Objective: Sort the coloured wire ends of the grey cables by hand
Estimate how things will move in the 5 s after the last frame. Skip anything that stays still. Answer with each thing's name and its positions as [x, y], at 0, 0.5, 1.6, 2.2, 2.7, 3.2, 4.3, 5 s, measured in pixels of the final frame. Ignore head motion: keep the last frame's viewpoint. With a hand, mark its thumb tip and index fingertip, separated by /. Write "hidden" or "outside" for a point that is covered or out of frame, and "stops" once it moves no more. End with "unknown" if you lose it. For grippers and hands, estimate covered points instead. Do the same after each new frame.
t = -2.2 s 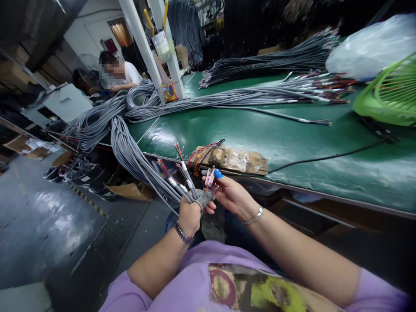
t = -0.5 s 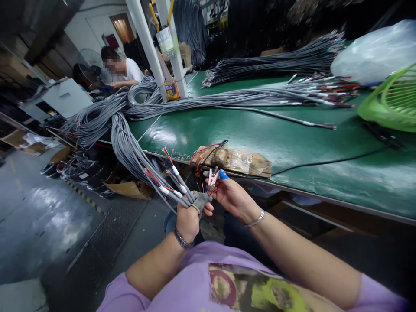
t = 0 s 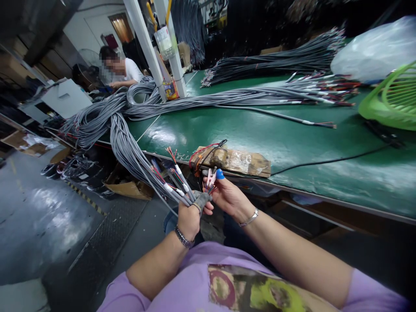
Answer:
bunch of grey cables with coloured wire ends: [183, 195] [182, 202] [179, 199] [179, 200] [183, 194] [185, 196] [182, 194] [192, 203]
left hand: [207, 192]/[209, 200] [207, 200]/[208, 207] [203, 194]/[203, 201] [204, 196]/[205, 205] [209, 191]/[209, 199] [211, 192]/[211, 201] [206, 189]/[207, 197] [217, 204]/[213, 209]
right hand: [216, 168]/[207, 177] [211, 195]/[210, 198] [210, 198]/[213, 200] [206, 195]/[210, 200] [218, 170]/[210, 180] [222, 167]/[209, 181] unknown

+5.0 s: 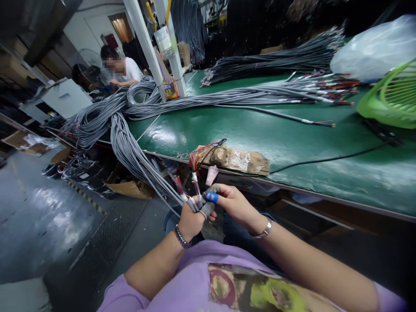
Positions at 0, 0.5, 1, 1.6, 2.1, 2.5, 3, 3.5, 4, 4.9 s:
bunch of grey cables with coloured wire ends: [192, 201] [185, 198] [182, 196] [181, 194] [188, 190] [186, 194] [185, 191] [189, 191] [185, 199] [177, 194]
left hand: [217, 202]/[212, 207] [209, 198]/[209, 204] [205, 195]/[207, 202] [206, 194]/[207, 200] [213, 190]/[212, 197] [211, 194]/[210, 201] [210, 191]/[211, 197] [212, 190]/[210, 198] [208, 196]/[209, 204] [203, 189]/[204, 197]
right hand: [208, 195]/[210, 200] [208, 195]/[208, 198] [205, 191]/[206, 194] [221, 172]/[214, 182] [218, 167]/[207, 182] [220, 166]/[210, 176] [219, 169]/[212, 179] [218, 167]/[204, 179] [210, 194]/[210, 197] [217, 171]/[209, 180]

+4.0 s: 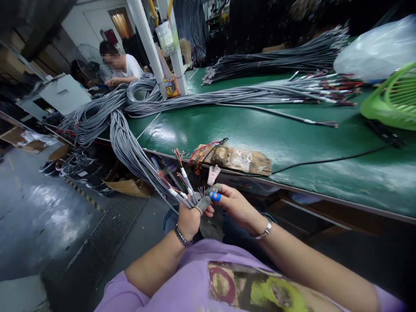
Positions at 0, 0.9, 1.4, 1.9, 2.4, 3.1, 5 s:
bunch of grey cables with coloured wire ends: [186, 198] [178, 194] [182, 192] [183, 193] [186, 200] [181, 196] [184, 194]
left hand: [209, 196]/[210, 204] [204, 189]/[205, 197] [209, 188]/[210, 196] [210, 189]/[210, 197] [211, 198]/[210, 206] [207, 194]/[207, 201] [209, 190]/[209, 199]
right hand: [212, 194]/[212, 197] [219, 171]/[210, 180] unknown

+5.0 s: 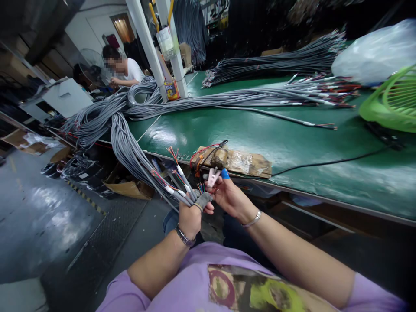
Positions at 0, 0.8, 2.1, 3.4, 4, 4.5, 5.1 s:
left hand: [208, 192]/[209, 201] [208, 199]/[208, 204] [209, 203]/[210, 207] [211, 191]/[210, 198] [201, 186]/[202, 192] [204, 189]/[204, 196] [205, 187]/[204, 194]

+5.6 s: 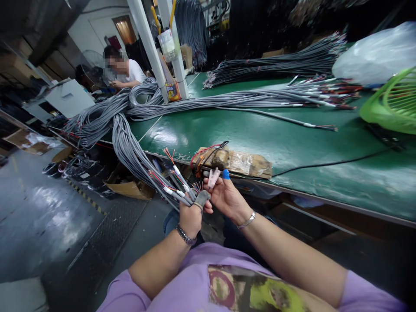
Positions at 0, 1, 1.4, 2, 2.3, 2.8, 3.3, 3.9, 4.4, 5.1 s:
bunch of grey cables with coloured wire ends: [182, 196] [177, 225] [169, 234] [186, 212] [185, 207] [194, 205] [187, 204] [184, 201] [189, 195] [188, 198]
left hand: [206, 191]/[205, 198] [212, 231]/[208, 232] [178, 223]/[189, 217] [208, 212]/[211, 206] [208, 208]/[209, 211] [214, 213]/[208, 219] [207, 201]/[209, 211] [207, 201]/[206, 208] [212, 194]/[211, 206] [210, 199]/[207, 208]
right hand: [224, 169]/[212, 177] [205, 225]/[199, 217] [223, 218]/[214, 215] [203, 229]/[201, 230] [206, 225]/[205, 226] [206, 205]/[208, 206] [211, 205]/[216, 209] [225, 180]/[213, 188] [218, 168]/[211, 179] [219, 169]/[211, 178]

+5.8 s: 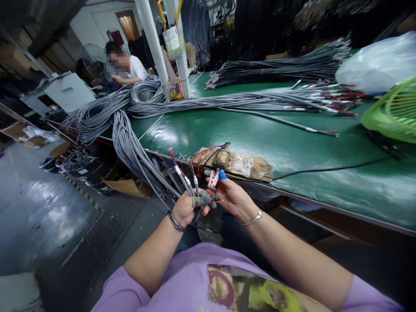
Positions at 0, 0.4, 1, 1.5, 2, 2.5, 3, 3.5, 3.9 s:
bunch of grey cables with coloured wire ends: [190, 190] [189, 190] [188, 198] [185, 198] [185, 196] [189, 193] [193, 188] stops
left hand: [210, 198]/[208, 201] [209, 197]/[207, 201] [210, 202]/[208, 208] [207, 200]/[207, 207] [207, 197]/[206, 204] [209, 195]/[208, 203] [213, 190]/[210, 198] [215, 192]/[211, 201] [216, 192]/[211, 202]

